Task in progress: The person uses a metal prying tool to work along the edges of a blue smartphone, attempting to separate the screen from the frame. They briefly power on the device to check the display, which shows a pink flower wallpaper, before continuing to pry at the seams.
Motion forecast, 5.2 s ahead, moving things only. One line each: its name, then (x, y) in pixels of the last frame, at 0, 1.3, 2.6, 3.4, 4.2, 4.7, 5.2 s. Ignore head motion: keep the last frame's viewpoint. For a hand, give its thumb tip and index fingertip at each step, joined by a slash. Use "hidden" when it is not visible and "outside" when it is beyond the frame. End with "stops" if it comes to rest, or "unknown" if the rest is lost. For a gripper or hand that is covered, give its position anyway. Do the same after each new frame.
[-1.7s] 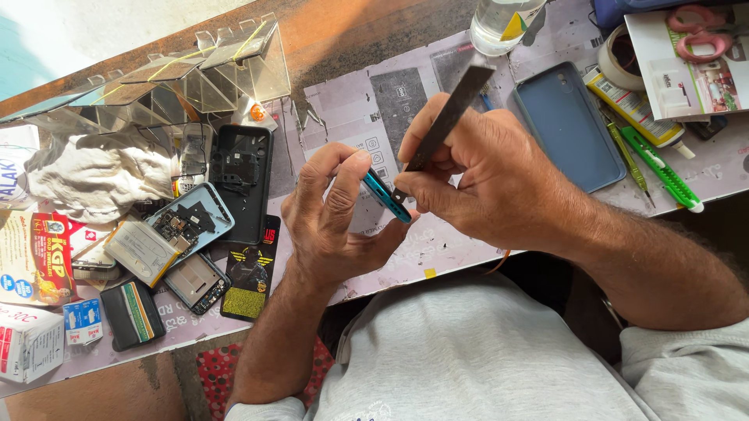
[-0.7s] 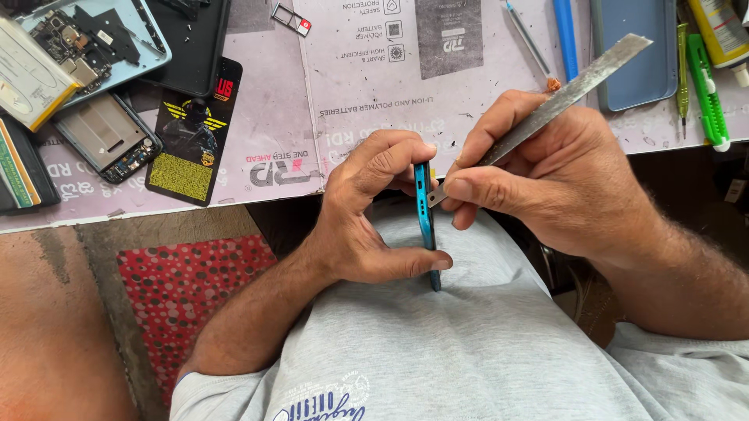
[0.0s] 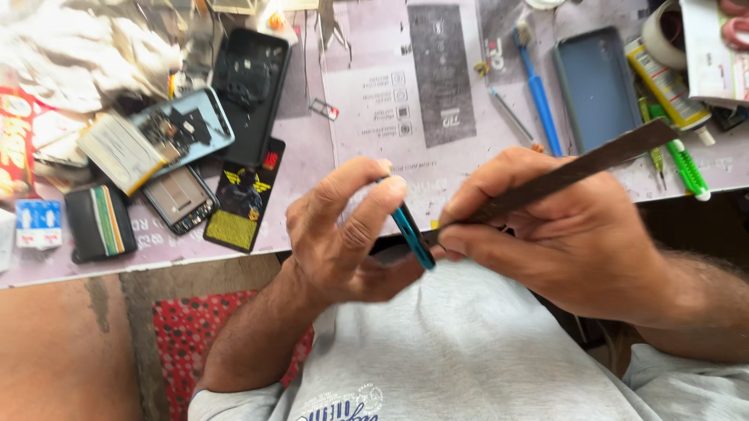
blue smartphone: (407, 228) (423, 155) (418, 148) (414, 145) (416, 143) (411, 144) (407, 139)
flat metal prying tool: (550, 181) (522, 103) (511, 125) (524, 151) (510, 77) (497, 129) (487, 144)
left hand: (442, 239)/(395, 184) (447, 169)/(419, 109) (441, 165)/(417, 93) (437, 162)/(412, 89) (447, 165)/(415, 92) (435, 161)/(413, 88) (428, 156)/(405, 85)
right hand: (459, 244)/(457, 213) (448, 151)/(459, 140) (446, 155)/(458, 143) (448, 158)/(456, 146) (442, 147)/(450, 138) (438, 152)/(455, 140) (436, 153)/(447, 144)

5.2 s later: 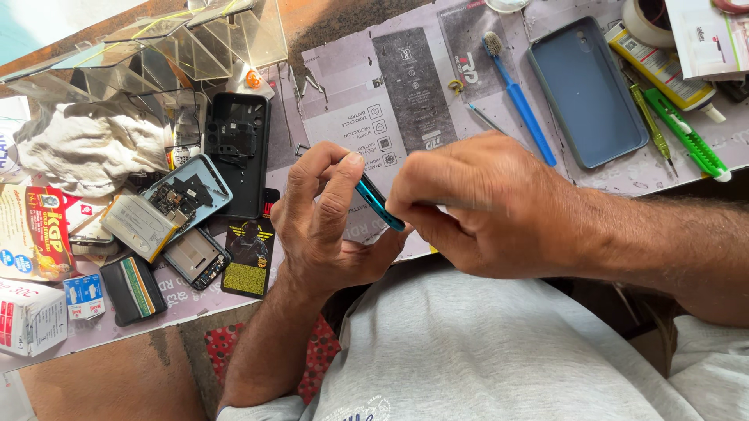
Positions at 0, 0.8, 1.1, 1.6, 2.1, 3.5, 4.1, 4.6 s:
blue smartphone: (374, 200) (371, 209) (366, 212) (370, 219) (389, 227) (393, 237) stops
flat metal prying tool: (442, 207) (439, 163) (576, 98) (445, 154) stops
left hand: (402, 206)/(358, 157) (408, 222)/(359, 165) (408, 226)/(348, 172) (406, 253)/(375, 280) (420, 300)/(429, 318) (393, 251)/(376, 159) (391, 258)/(379, 162) (388, 259)/(377, 163)
right hand: (401, 214)/(407, 208) (391, 215)/(402, 206) (432, 166)/(449, 139) (425, 195)/(444, 136) (400, 236)/(377, 161) (410, 267)/(385, 178) (415, 266)/(386, 173) (412, 268)/(384, 171)

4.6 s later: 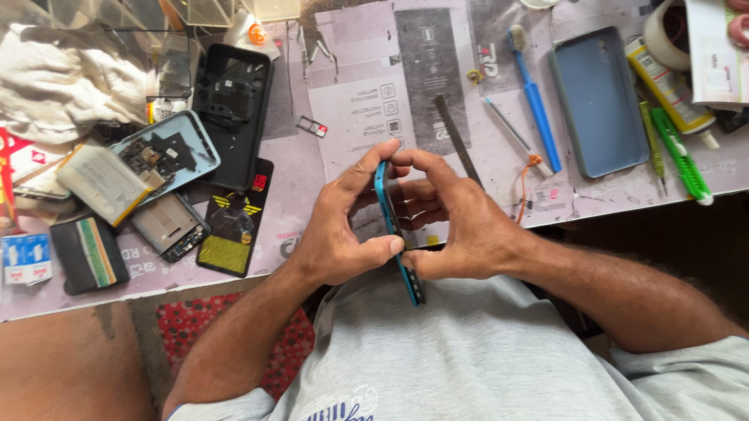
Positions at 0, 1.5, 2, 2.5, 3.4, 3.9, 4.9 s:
blue smartphone: (398, 229) (386, 192) (389, 192) (387, 193) (390, 189) (385, 183) (375, 176)
flat metal prying tool: (460, 146) hidden (466, 152) (466, 165) (471, 154) (491, 173) (455, 168)
left hand: (392, 246)/(390, 146) (388, 205)/(348, 110) (396, 207)/(351, 110) (396, 206)/(350, 109) (408, 219)/(349, 103) (400, 200)/(350, 94) (382, 184)/(328, 91)
right hand: (413, 258)/(395, 155) (477, 165)/(473, 152) (430, 163)/(432, 148) (424, 175)/(423, 162) (426, 172)/(423, 162) (447, 187)/(437, 174) (417, 202)/(416, 171)

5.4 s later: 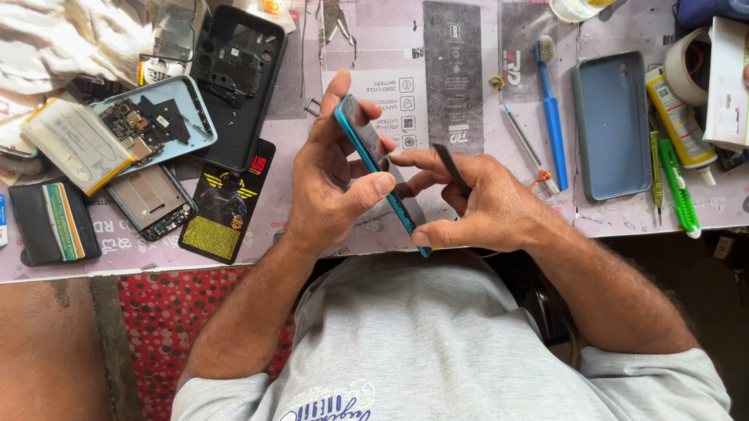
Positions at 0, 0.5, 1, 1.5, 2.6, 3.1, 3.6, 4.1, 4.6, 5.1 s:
blue smartphone: (382, 173) (383, 152) (380, 144) (387, 151) (389, 168) (379, 157) (373, 144) (359, 138) (360, 132) (360, 132)
flat metal prying tool: (456, 178) (453, 160) (447, 157) (453, 169) (454, 188) (444, 167) (422, 140) (453, 139) (495, 224) (480, 214)
left hand: (389, 180)/(342, 83) (400, 212)/(346, 85) (407, 237)/(351, 96) (392, 240)/(358, 100) (398, 209)/(362, 77) (394, 201)/(340, 76) (398, 223)/(343, 89) (382, 209)/(351, 96) (371, 194)/(364, 92) (374, 200)/(365, 91)
right hand: (419, 244)/(399, 159) (409, 219)/(396, 144) (397, 217)/(393, 136) (412, 224)/(401, 129) (421, 237)/(399, 145) (418, 227)/(391, 132) (399, 206)/(377, 127) (438, 163)/(416, 151) (446, 231)/(448, 217) (428, 217)/(430, 207)

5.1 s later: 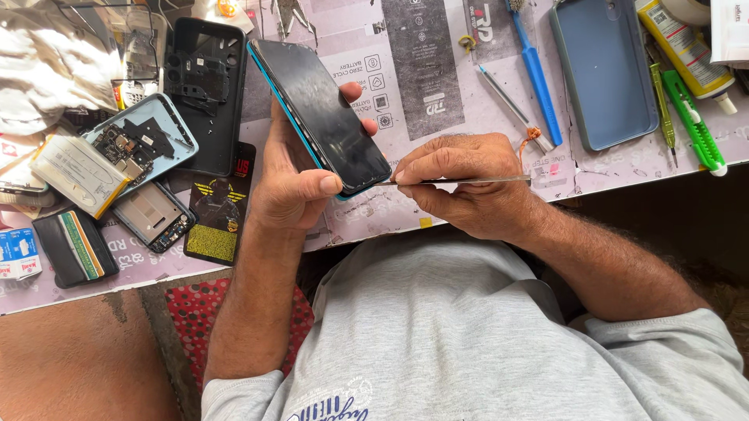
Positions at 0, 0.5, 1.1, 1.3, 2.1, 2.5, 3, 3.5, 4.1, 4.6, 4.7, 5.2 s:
flat metal prying tool: (454, 181) (442, 196) (431, 230) (444, 216) (447, 208) (436, 224) (446, 220) (456, 208) (441, 222) (428, 228) (427, 226) (445, 206)
left hand: (341, 182)/(322, 76) (353, 183)/(320, 78) (343, 173)/(323, 83) (342, 174)/(329, 87) (356, 181)/(338, 90) (353, 174)/(334, 91) (354, 178)/(341, 97) (357, 173)/(340, 92) (358, 173)/(345, 92) (354, 166)/(342, 92) stops
right hand: (404, 192)/(402, 182) (399, 195)/(398, 188) (397, 206)/(396, 197) (400, 199)/(405, 193) (403, 197)/(403, 192) (402, 208)/(402, 192) (405, 200)/(405, 197) (406, 195)/(411, 193) (397, 198)/(402, 193) (397, 205)/(399, 200) (398, 204)/(399, 196) (406, 179)/(405, 182)

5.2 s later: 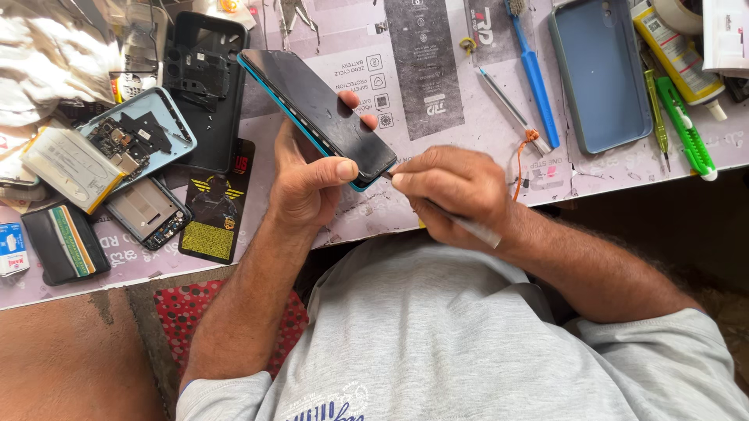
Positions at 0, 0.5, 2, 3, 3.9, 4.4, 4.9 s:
blue smartphone: (318, 118) (316, 118) (311, 117) (316, 118) (317, 122) (305, 130) (302, 131)
flat metal prying tool: (441, 209) (427, 227) (465, 208) (447, 203) (436, 224) (446, 249) (468, 182)
left hand: (350, 167)/(342, 96) (348, 165)/(338, 96) (336, 169)/(322, 74) (345, 174)/(327, 74) (336, 171)/(327, 78) (283, 198)/(334, 75) (274, 212)/(339, 77)
right hand: (403, 182)/(403, 184) (393, 200)/(398, 196) (419, 206)/(420, 193) (404, 196)/(397, 186) (403, 210)/(396, 198) (412, 239)/(408, 226) (433, 183)/(433, 163)

